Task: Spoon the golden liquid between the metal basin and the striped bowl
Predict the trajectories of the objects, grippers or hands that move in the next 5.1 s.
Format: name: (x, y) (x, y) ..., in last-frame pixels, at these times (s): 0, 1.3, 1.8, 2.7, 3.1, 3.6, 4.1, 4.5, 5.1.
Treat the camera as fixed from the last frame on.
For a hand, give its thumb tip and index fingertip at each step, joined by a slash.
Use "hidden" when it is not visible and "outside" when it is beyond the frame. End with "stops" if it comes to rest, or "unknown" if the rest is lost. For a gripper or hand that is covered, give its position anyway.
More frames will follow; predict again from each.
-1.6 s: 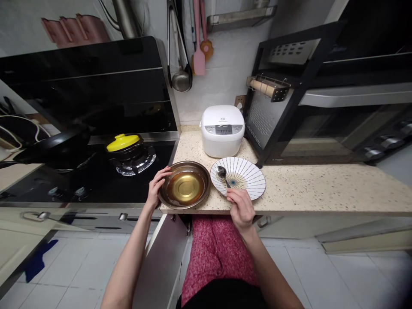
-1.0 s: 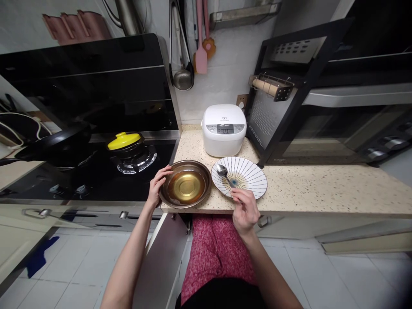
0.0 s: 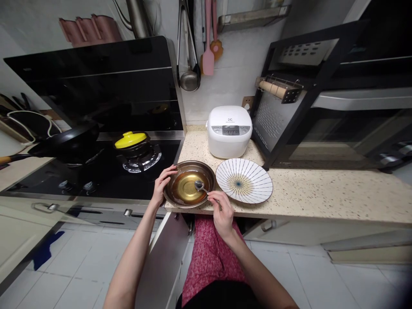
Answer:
metal spoon: (204, 190) (201, 189) (204, 190) (222, 181) (233, 181) (230, 182) (212, 188) (205, 190) (203, 190)
right hand: (213, 198)/(208, 200) (214, 199)/(208, 201) (218, 201)/(212, 203) (239, 196)/(233, 197) (241, 196)/(236, 194) (235, 201)/(227, 197) (225, 200)/(219, 201) (215, 197)/(210, 200) (213, 197)/(207, 199)

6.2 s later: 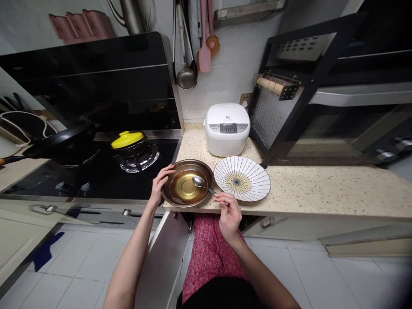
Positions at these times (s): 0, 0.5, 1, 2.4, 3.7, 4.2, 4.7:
metal spoon: (206, 187) (228, 179) (229, 180) (202, 191) (206, 188) (221, 181) (231, 180)
right hand: (223, 200)/(216, 202) (242, 194)/(235, 194) (232, 200)/(225, 197) (211, 195)/(205, 198) (222, 198)/(215, 200) (240, 195)/(232, 196) (242, 195)/(235, 194)

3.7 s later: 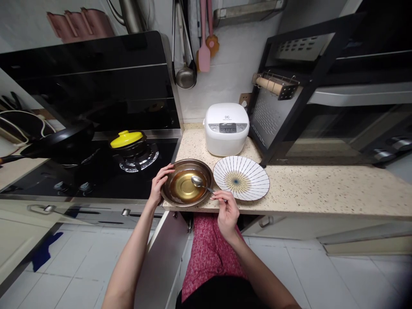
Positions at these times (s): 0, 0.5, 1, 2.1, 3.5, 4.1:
metal spoon: (205, 187) (220, 181) (230, 179) (212, 184) (198, 188) (202, 189)
right hand: (221, 197)/(214, 200) (239, 194)/(231, 195) (241, 194)/(234, 193) (227, 198)/(220, 199) (213, 194)/(207, 197) (217, 197)/(211, 201)

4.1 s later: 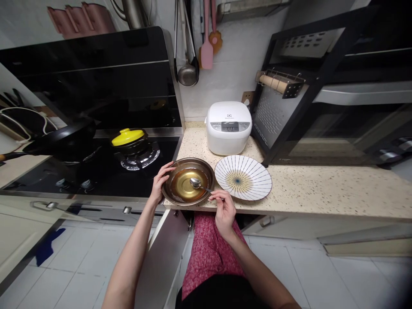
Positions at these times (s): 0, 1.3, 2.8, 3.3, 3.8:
metal spoon: (203, 188) (233, 178) (202, 190) stops
right hand: (219, 196)/(212, 200) (235, 198)/(228, 196) (212, 196)/(206, 199) (213, 195)/(208, 199) (217, 197)/(211, 201)

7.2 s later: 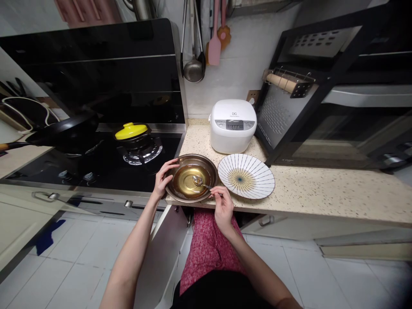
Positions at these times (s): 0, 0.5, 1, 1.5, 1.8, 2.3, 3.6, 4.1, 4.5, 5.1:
metal spoon: (204, 185) (205, 185) (207, 185) (213, 182) (224, 177) (236, 176) (209, 186) (207, 187) (207, 186) (211, 184)
right hand: (217, 192)/(212, 195) (219, 193)/(213, 195) (223, 193)/(216, 197) (231, 193)/(224, 196) (245, 190)/(237, 193) (249, 192)/(242, 192) (223, 196)/(216, 200) (220, 196)/(214, 200) (222, 195)/(216, 198) (229, 195)/(221, 198)

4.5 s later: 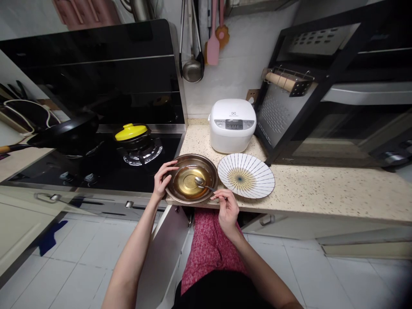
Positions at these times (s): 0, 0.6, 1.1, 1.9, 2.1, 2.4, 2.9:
metal spoon: (207, 186) (211, 184) (213, 185) (212, 183) (215, 180) (228, 176) (241, 176)
right hand: (222, 195)/(216, 198) (228, 195)/(221, 198) (229, 196)/(221, 200) (229, 193)/(221, 197) (231, 190)/(224, 193) (245, 186)/(238, 188) (247, 190)/(241, 189)

